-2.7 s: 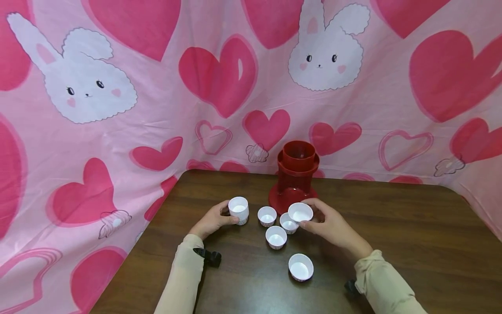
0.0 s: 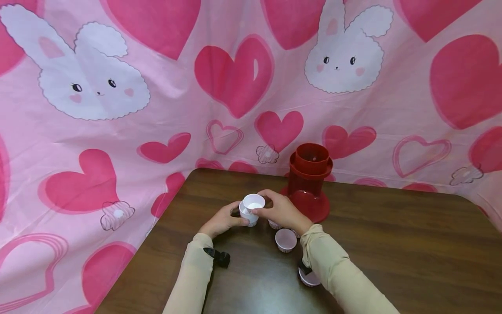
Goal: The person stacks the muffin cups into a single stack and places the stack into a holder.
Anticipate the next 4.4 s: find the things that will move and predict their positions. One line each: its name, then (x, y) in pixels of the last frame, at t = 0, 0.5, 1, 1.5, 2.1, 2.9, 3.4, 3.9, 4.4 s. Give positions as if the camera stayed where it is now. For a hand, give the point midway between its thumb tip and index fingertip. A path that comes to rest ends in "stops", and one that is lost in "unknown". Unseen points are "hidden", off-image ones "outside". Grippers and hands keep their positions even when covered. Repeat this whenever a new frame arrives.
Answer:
right hand: (253, 206) (249, 205) (251, 205) (251, 204) (257, 203) (301, 221) (309, 257) (310, 274) (308, 275)

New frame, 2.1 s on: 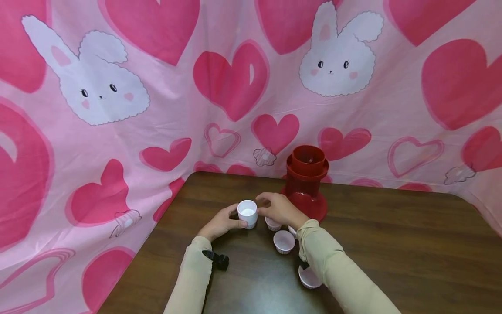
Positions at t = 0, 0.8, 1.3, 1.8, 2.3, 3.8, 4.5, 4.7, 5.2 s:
white muffin cup: (309, 278) (309, 278) (309, 278) (309, 278) (311, 276) (304, 262) (296, 236) (290, 225) (276, 214)
right hand: (255, 207) (299, 224) (307, 260) (308, 276) (306, 278) (300, 266) (291, 238) (286, 226) (272, 214)

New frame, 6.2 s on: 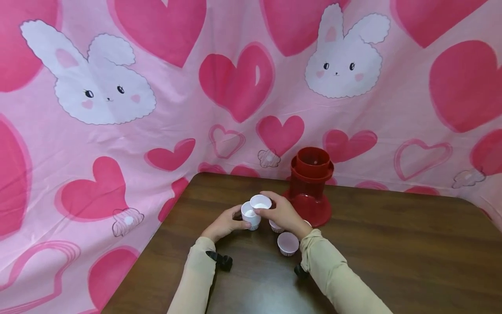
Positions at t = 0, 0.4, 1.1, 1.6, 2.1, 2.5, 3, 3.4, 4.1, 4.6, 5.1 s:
white muffin cup: (260, 204) (254, 203) (250, 207) (249, 208) (249, 209) (250, 209) hidden hidden hidden hidden hidden
white muffin cup: (275, 227) (275, 227) hidden hidden hidden hidden (278, 220) (276, 222) (270, 209) (265, 204) (257, 203)
right hand: (257, 203) (251, 202) (248, 206) (250, 207) (250, 210) (257, 209) (276, 218) (275, 225) (268, 210) (263, 203) (255, 203)

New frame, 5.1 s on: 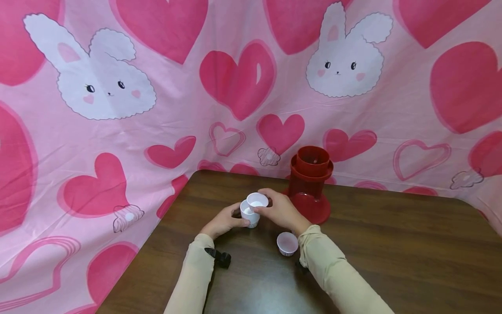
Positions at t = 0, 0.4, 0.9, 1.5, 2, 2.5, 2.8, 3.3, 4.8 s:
white muffin cup: (300, 228) (300, 228) (300, 228) (300, 228) (300, 228) (300, 228) (300, 228) (304, 225) (298, 209)
right hand: (255, 202) (250, 202) (248, 204) (249, 208) (250, 209) (276, 199) (299, 210) (303, 227) (292, 212)

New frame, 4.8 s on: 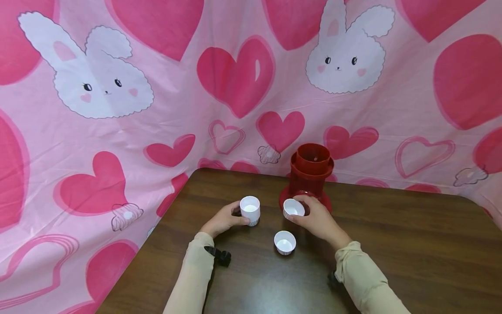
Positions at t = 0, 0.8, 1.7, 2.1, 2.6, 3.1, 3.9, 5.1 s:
white muffin cup: (294, 209) (270, 198) (258, 200) (253, 199) (249, 200) (248, 205) (248, 206) hidden
right hand: (292, 210) (266, 198) (255, 200) (251, 198) (249, 199) (248, 205) (250, 207) (284, 247)

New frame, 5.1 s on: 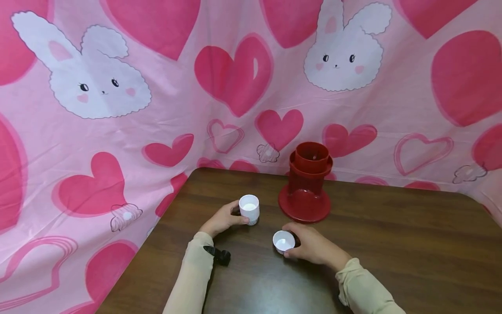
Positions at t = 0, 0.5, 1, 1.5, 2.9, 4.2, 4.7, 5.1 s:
stack of white muffin cups: (249, 210) (249, 210) (249, 210) (248, 210) (249, 210) (261, 207) (279, 174) (300, 137)
white muffin cup: (284, 242) (276, 229) (266, 196) (259, 197) (248, 202) hidden hidden hidden
left hand: (249, 212) (249, 212) (249, 212) (249, 211) (249, 212) (256, 206) (271, 172) (293, 135)
right hand: (284, 245) (274, 230) (263, 199) (257, 199) (247, 205) (261, 201) (281, 169) (304, 133)

